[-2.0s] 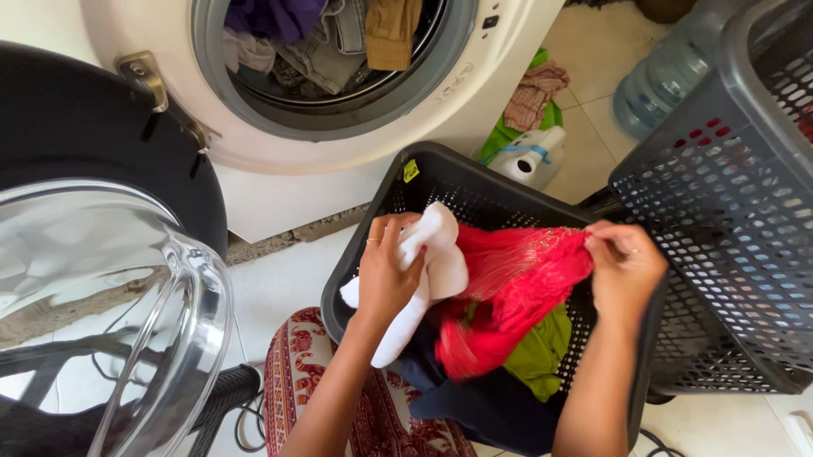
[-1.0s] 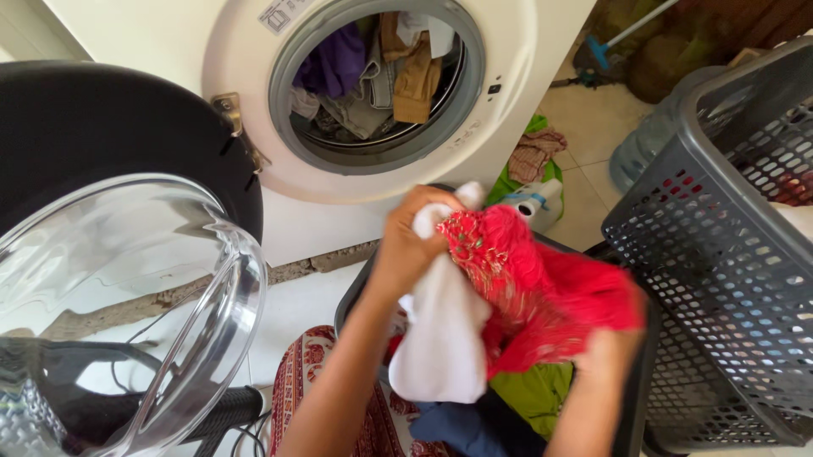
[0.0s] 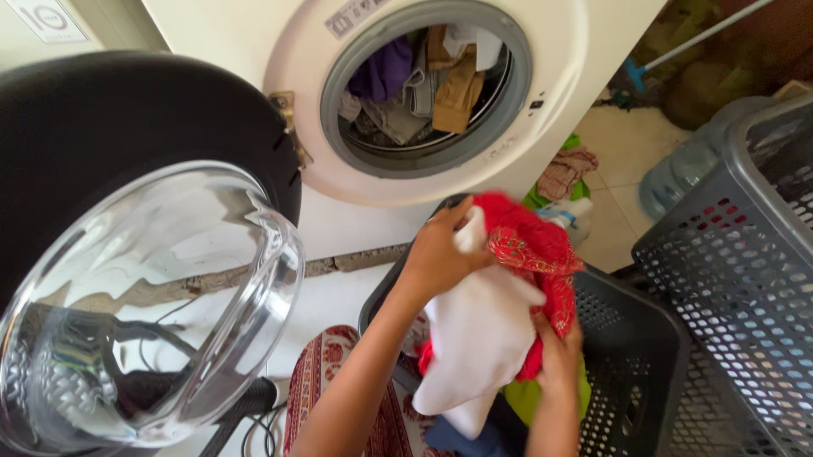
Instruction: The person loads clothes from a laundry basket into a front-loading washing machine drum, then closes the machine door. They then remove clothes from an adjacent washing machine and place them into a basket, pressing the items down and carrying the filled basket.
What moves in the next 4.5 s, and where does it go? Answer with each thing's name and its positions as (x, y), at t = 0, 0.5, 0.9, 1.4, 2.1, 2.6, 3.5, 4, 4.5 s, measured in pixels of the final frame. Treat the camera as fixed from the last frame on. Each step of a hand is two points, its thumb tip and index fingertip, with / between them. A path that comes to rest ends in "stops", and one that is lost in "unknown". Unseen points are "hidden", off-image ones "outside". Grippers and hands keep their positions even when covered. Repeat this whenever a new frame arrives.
white cloth: (476, 333) (513, 261) (461, 103) (423, 105) (366, 109) (396, 137) (396, 137) (396, 137) hidden
red embroidered garment: (533, 254) (478, 325) (478, 325) (478, 325) (478, 325) (527, 350) (447, 255) (474, 205) (408, 126)
left hand: (487, 260)/(464, 199) (474, 248)/(471, 235) (424, 246)/(389, 216) (414, 246)/(387, 222) (420, 244)/(399, 217) (421, 293)/(423, 266) (440, 257)/(417, 226) (409, 262)/(386, 231) (399, 246)/(380, 227)
right hand: (535, 318)/(547, 297) (521, 309)/(501, 260) (450, 123)/(505, 115) (355, 120)/(357, 103) (394, 98)/(383, 73) (506, 371)/(503, 366) (442, 314)/(434, 289) (511, 213)/(499, 201) (402, 102)/(404, 80)

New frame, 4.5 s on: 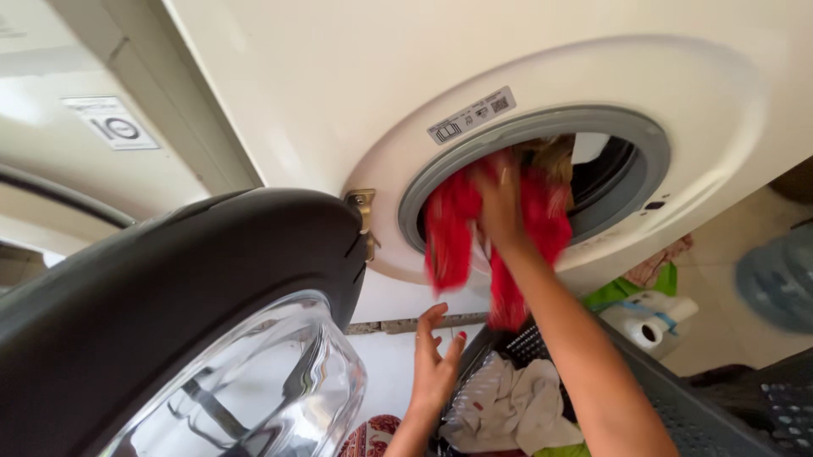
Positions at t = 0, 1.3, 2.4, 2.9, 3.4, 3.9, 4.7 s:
red embroidered garment: (495, 222) (477, 171) (482, 191) stops
lime green garment: (561, 452) (561, 452) (561, 452) (561, 452) outside hidden hidden
left hand: (461, 339)/(441, 310) (460, 316)/(462, 292) (473, 328)/(476, 307) (523, 449)/(530, 412) outside/(592, 456) (596, 271)/(554, 229) outside/(621, 436)
right hand: (479, 174)/(483, 151) (462, 173)/(461, 152) (465, 215)/(465, 203) outside outside outside unknown

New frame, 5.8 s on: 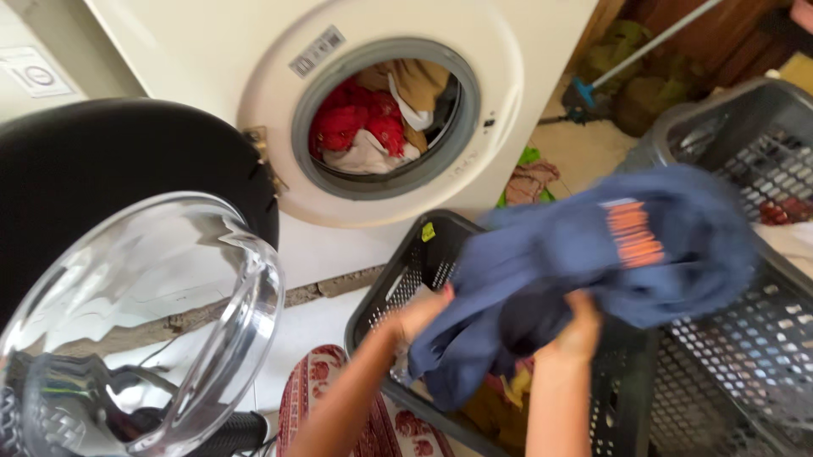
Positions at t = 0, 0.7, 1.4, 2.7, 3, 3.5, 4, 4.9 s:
navy blue garment: (578, 260) (430, 269) (369, 94) (324, 110) stops
bunch of off-white cloths: (413, 324) (413, 324) (413, 324) (439, 315) (429, 328) (394, 319) (424, 285) (399, 326)
left hand: (448, 290)/(484, 276) (416, 299)/(426, 280) (368, 245)/(350, 226) (409, 334)/(418, 306) (401, 344)/(406, 312) (374, 308)/(367, 292) (373, 286)/(372, 269) (366, 311)/(373, 275)
right hand: (575, 289)/(570, 267) (510, 321)/(534, 275) (376, 100)/(381, 88) (434, 363)/(442, 322) (420, 356)/(426, 337) (434, 330)/(437, 312) (494, 294)/(489, 287) (433, 363)/(431, 356)

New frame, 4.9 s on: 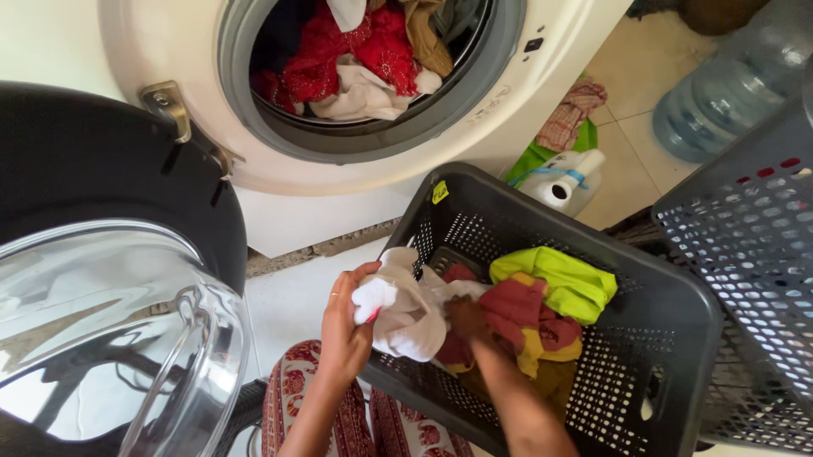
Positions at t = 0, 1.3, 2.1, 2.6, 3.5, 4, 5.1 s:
pink garment with yellow trim: (523, 317) (523, 317) (523, 317) (523, 317) (523, 317) hidden (489, 318)
bunch of off-white cloths: (409, 308) (418, 290) (455, 337) (513, 348) (425, 144) (347, 39) (280, 50)
left hand: (368, 308)/(374, 266) (391, 310)/(374, 289) (472, 301)/(462, 272) (429, 257)/(427, 237) (388, 227)/(325, 183) (368, 240)/(348, 209) (443, 312)/(446, 280)
right hand: (446, 318)/(444, 311) (461, 256)/(458, 248) (509, 299)/(492, 282) (647, 310)/(657, 303) (449, 186)/(493, 125) (310, 17)/outside (520, 337)/(523, 334)

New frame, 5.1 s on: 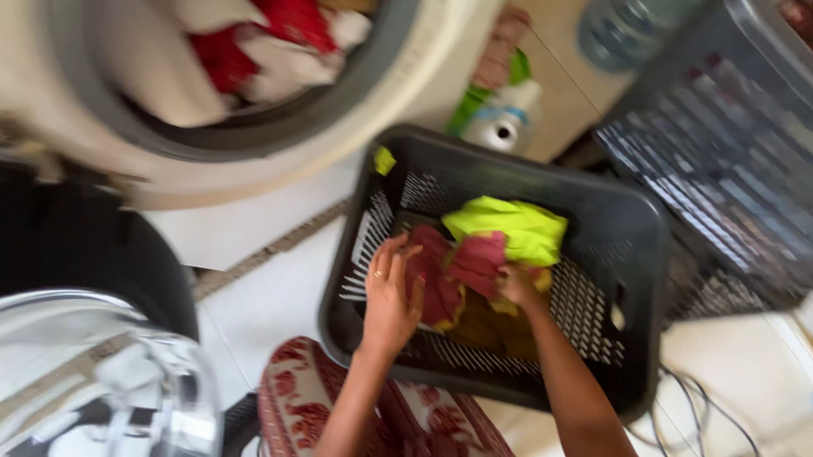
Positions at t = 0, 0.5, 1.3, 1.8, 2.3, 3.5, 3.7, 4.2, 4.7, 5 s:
lime green garment: (511, 228) (511, 228) (458, 236) (499, 179) (379, 108) (341, 66) outside outside outside outside
pink garment with yellow trim: (464, 269) (456, 300) (452, 330) (410, 322) (466, 283) (361, 18) outside outside outside outside
mustard yellow garment: (493, 328) (493, 328) (493, 328) (493, 328) (493, 328) (493, 328) (493, 328) (493, 328) (493, 328) (476, 302)
left hand: (418, 282)/(414, 250) (430, 300)/(418, 266) (452, 259)/(425, 220) (367, 243)/(278, 194) (389, 176)/(378, 152) (326, 191)/(267, 151) (325, 215)/(284, 181) (342, 227)/(325, 200) (366, 250)/(352, 225) (385, 282)/(386, 261)
right hand: (496, 279)/(498, 276) (488, 269)/(480, 263) (509, 259)/(511, 171) (557, 207)/(561, 193) (490, 275)/(559, 149) (367, 80)/(400, 52) outside outside (407, 225)/(400, 208) (472, 323)/(465, 291)

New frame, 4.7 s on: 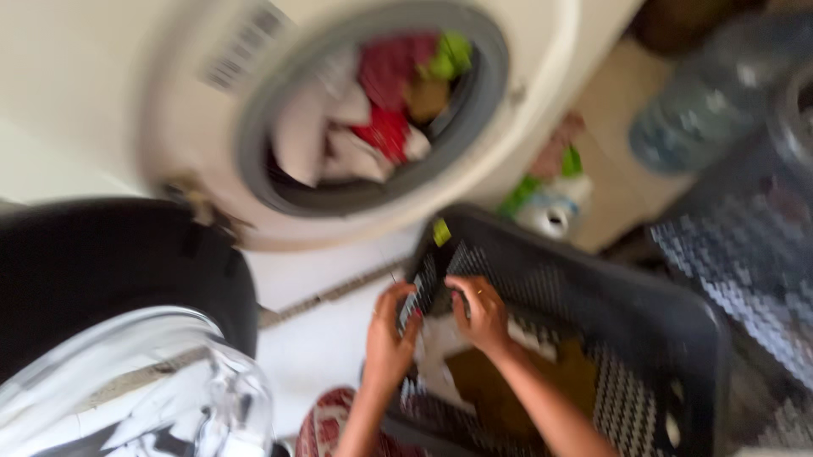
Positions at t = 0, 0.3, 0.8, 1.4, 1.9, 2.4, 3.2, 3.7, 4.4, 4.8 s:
mustard yellow garment: (533, 387) (513, 387) (514, 388) (453, 357) (451, 353) (500, 386) (497, 281) (493, 282) (400, 70) hidden
small white cloth: hidden hidden hidden (536, 359) (519, 349) (514, 306) hidden hidden hidden hidden
left hand: (417, 314)/(408, 289) (430, 349)/(434, 328) (448, 389)/(440, 329) (417, 377)/(399, 326) (410, 369)/(406, 327) (474, 379)/(491, 343) (477, 330)/(442, 250) (453, 326)/(426, 258) (392, 281)/(383, 245) (388, 282)/(385, 259)
right hand: (454, 296)/(450, 279) (505, 410)/(501, 373) (446, 386)/(458, 375) (502, 388)/(508, 380) (502, 370)/(502, 358) (511, 335)/(506, 331) (513, 276)/(504, 249) (523, 256)/(545, 226) (399, 118)/(439, 82) (342, 65)/(357, 34)

